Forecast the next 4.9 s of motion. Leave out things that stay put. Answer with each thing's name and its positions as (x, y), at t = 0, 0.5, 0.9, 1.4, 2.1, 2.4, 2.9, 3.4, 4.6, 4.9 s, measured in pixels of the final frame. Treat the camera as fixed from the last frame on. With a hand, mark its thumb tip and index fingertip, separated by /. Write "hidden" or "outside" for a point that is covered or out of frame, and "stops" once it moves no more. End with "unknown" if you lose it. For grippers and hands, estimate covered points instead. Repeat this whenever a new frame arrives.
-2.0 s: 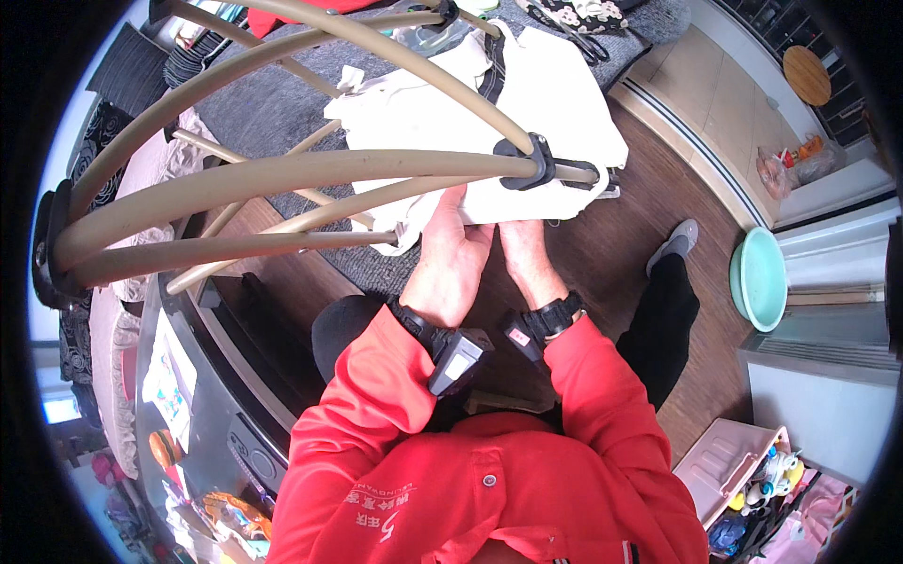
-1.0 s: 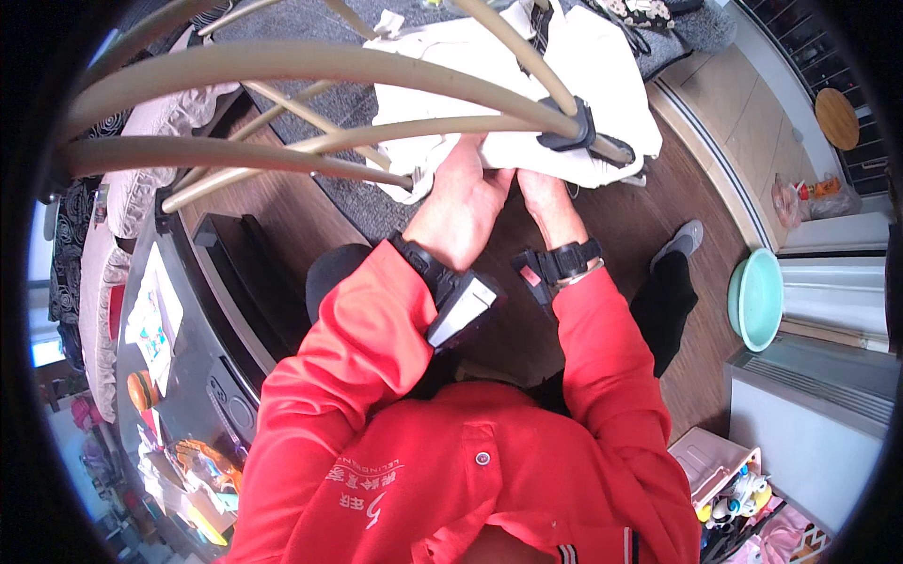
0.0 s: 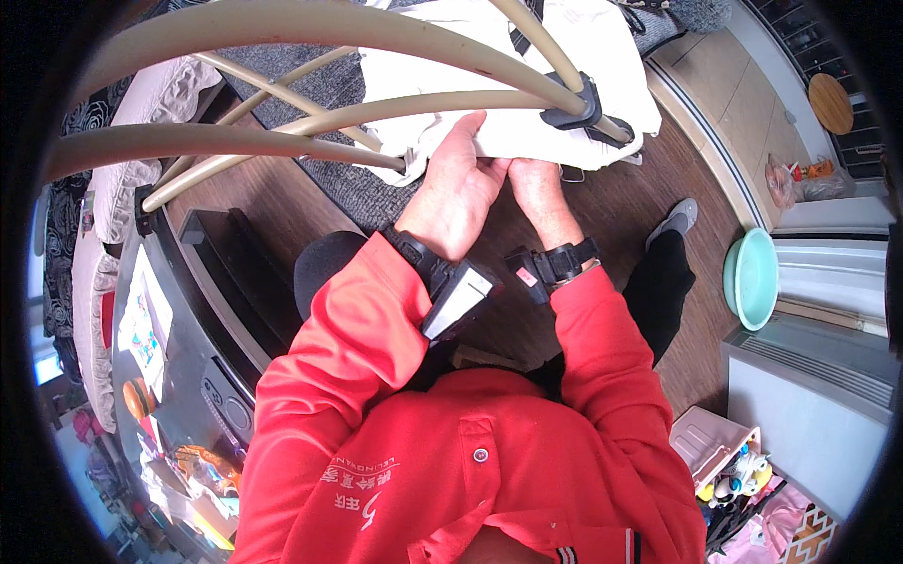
sewing needle with white thread: hidden (530, 190) (543, 186) (546, 201) (571, 233) (519, 183) (525, 182) (531, 179) hidden hidden
left hand: (474, 112)/(483, 113) (483, 115)/(490, 117) (521, 166)/(523, 166) (530, 189)/(534, 189) (476, 122)/(479, 119) (473, 120)/(471, 117) (473, 131)/(466, 129) (441, 125)/(458, 126) (444, 122)/(462, 117) (444, 124)/(466, 117)
right hand: (511, 138)/(511, 129) (529, 202)/(526, 202) (552, 199)/(547, 198) (572, 194)/(564, 198) (579, 215)/(577, 217) (530, 167)/(524, 162) (561, 124)/(555, 115) (542, 180)/(540, 177) (533, 139)/(533, 135) (512, 150)/(514, 147)

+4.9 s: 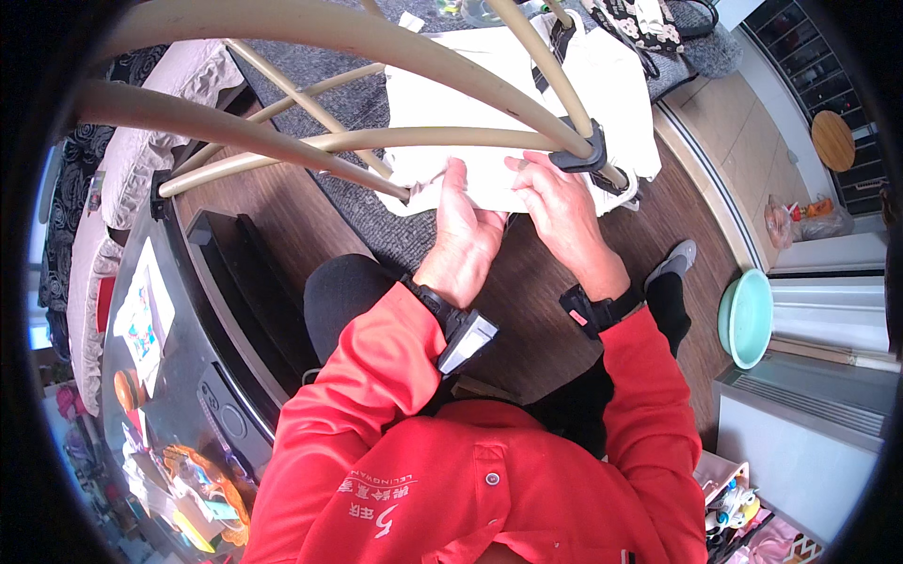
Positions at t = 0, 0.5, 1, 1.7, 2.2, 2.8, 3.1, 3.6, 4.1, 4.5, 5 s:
folding chair with tan legs and white fabric seat: (466, 96) (465, 98) (464, 100) (470, 103) (461, 108) stops
sewing needle with white thread: hidden hidden hidden (560, 244) (522, 226) hidden hidden hidden hidden hidden hidden
left hand: (459, 159)/(481, 154) (485, 163)/(490, 160) (487, 164)/(488, 161) (490, 165)/(484, 163) (495, 162)/(484, 158) (490, 161)/(485, 161) stops
right hand: (523, 191)/(526, 188) (545, 164)/(545, 163) (549, 168)/(556, 174) (561, 255)/(557, 262) (527, 205)/(528, 201) (515, 192)/(516, 186) (514, 194)/(516, 183) (523, 186)/(521, 186) (523, 188)/(521, 179) stops

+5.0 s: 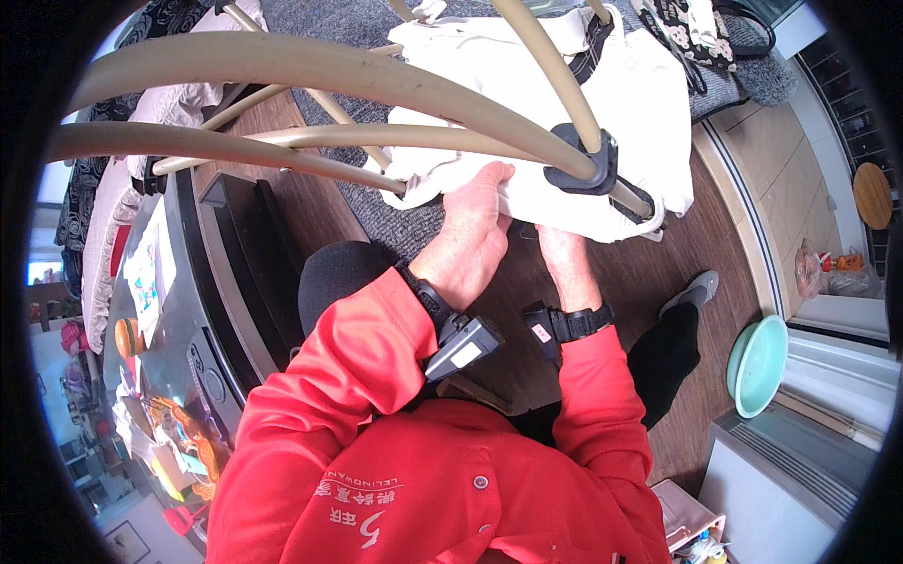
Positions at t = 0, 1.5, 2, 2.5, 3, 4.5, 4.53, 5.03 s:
sewing needle with white thread: hidden hidden hidden (586, 252) hidden (527, 204) (526, 194) hidden
left hand: (503, 160)/(498, 158) (501, 160)/(510, 157) (506, 162)/(510, 160) (511, 161)/(521, 158) (515, 162)/(525, 156) (500, 159)/(507, 156) stops
right hand: (540, 192)/(536, 181) (538, 183)/(541, 165) (532, 183)/(539, 168) (607, 250)/(603, 241) (537, 155)/(546, 153) (543, 216)/(545, 212) (538, 201)/(543, 197) (545, 171)/(546, 159)

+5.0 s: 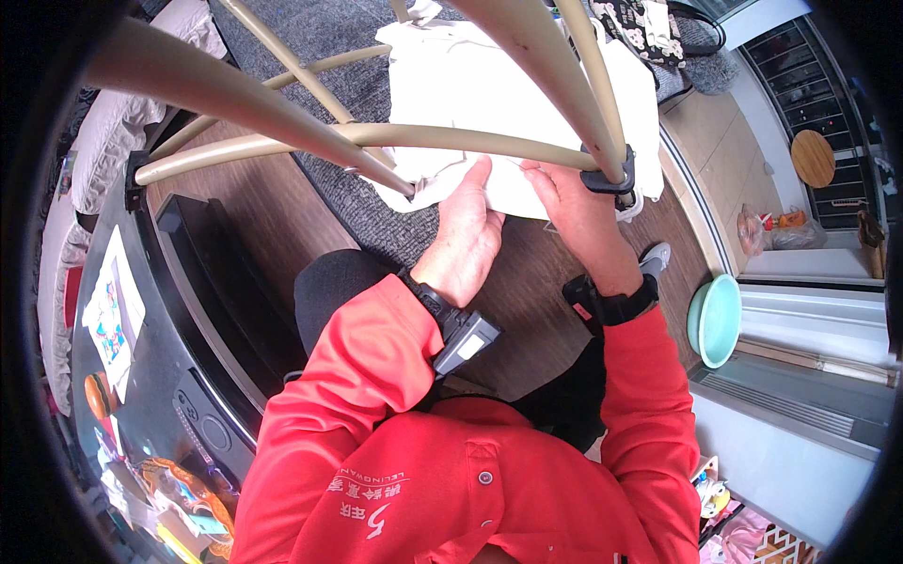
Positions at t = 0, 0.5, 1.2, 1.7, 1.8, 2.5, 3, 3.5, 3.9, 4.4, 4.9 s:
folding chair with tan legs and white fabric seat: (470, 99) (469, 98) (471, 99) (470, 99) (471, 98) (470, 98) (473, 97) (478, 102) (473, 101) (454, 71) (460, 49)
left hand: (482, 158)/(483, 152) (480, 156)/(483, 153) (480, 155)/(484, 154) (480, 159)/(483, 156) (480, 159)/(482, 156) (486, 154)/(492, 154) (482, 150)/(494, 150) (483, 156)/(493, 153) (400, 203)/(413, 208) (338, 112)/(357, 122) (375, 106)/(424, 127)
right hand: (537, 169)/(535, 158) (535, 172)/(531, 159) (517, 162)/(522, 155) (513, 162)/(513, 153) (512, 162)/(511, 152) (506, 158)/(501, 154) (516, 267)/(510, 253) (522, 191)/(516, 179) (548, 226)/(532, 223) (641, 217)/(612, 212) (627, 136)/(615, 130)

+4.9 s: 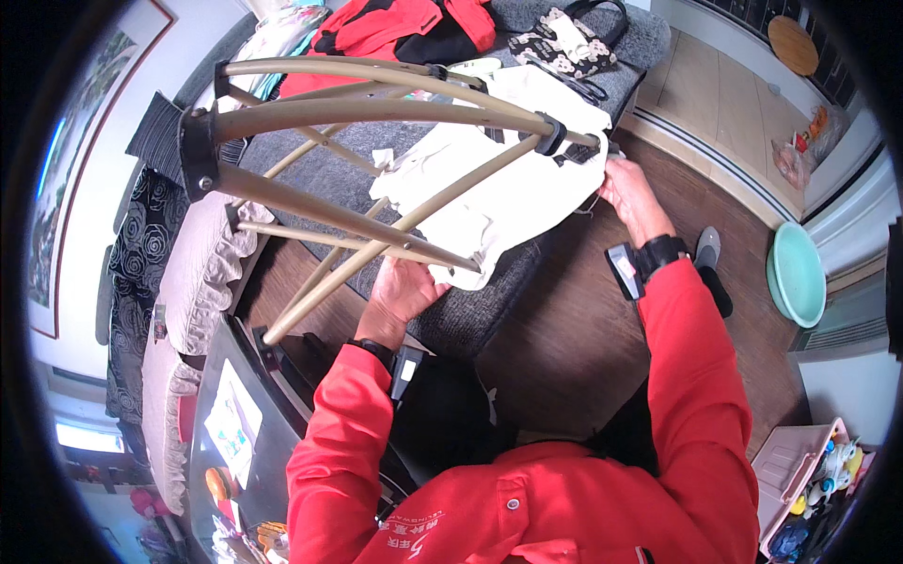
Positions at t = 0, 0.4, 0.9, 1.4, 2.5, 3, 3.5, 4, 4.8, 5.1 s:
folding chair with tan legs and white fabric seat: (437, 162) (473, 197) (423, 217) (416, 206) (450, 219) (443, 242) (426, 242) (423, 203) (430, 205) (435, 221)
left hand: (395, 234)/(437, 235) (450, 257)/(477, 257) (439, 272)/(464, 271) (425, 267)/(459, 266) (425, 311)/(427, 283) (465, 337)/(485, 345) (447, 315)/(437, 318) (409, 281)/(437, 287) (434, 287)/(430, 284) (432, 321)/(435, 314)
right hand: (601, 157)/(590, 158) (618, 161)/(604, 156) (562, 145)/(554, 150) (534, 246)/(515, 255) (486, 292)/(469, 291) (482, 293)/(469, 287) (545, 269)/(531, 268) (590, 264)/(591, 259) (572, 213)/(573, 203) (567, 223)/(567, 211)

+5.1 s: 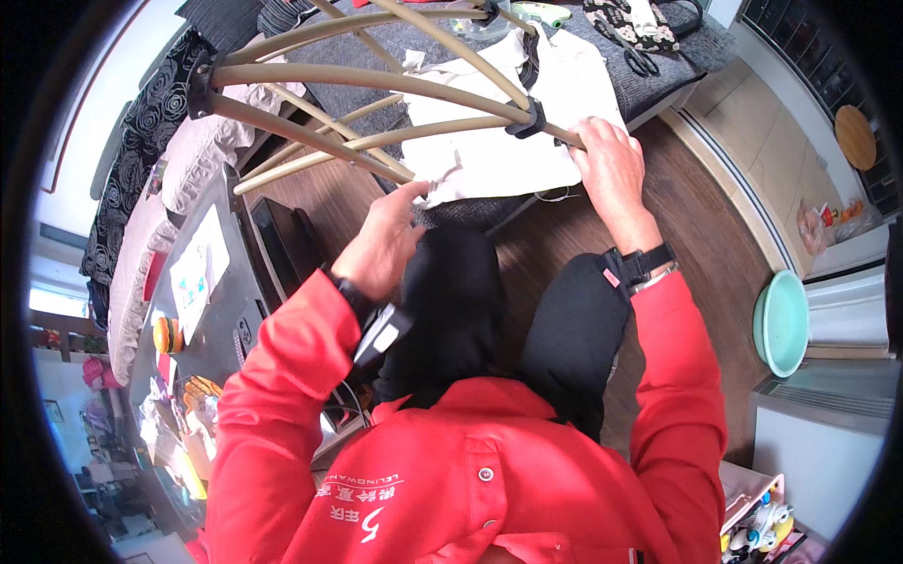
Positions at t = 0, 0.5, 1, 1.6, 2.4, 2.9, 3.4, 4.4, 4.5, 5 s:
folding chair with tan legs and white fabric seat: (454, 106) (464, 106) (468, 107) (462, 109) (464, 116) (468, 125) (466, 122) (471, 126) stops
left hand: (421, 188)/(425, 189) (472, 172)/(482, 178) (475, 162)/(479, 161) (472, 158)/(478, 155) (470, 157)/(480, 156) (477, 156)/(485, 154) (473, 156)/(478, 157) (478, 161)/(483, 159) stops
right hand: (576, 144)/(579, 132) (521, 188)/(526, 173) (508, 160)/(514, 155) (497, 139)/(508, 139) (512, 215)/(514, 210) (514, 157)/(510, 152) (510, 162)/(512, 158) (558, 186)/(554, 181) (564, 195)/(566, 191) (641, 254)/(641, 258)

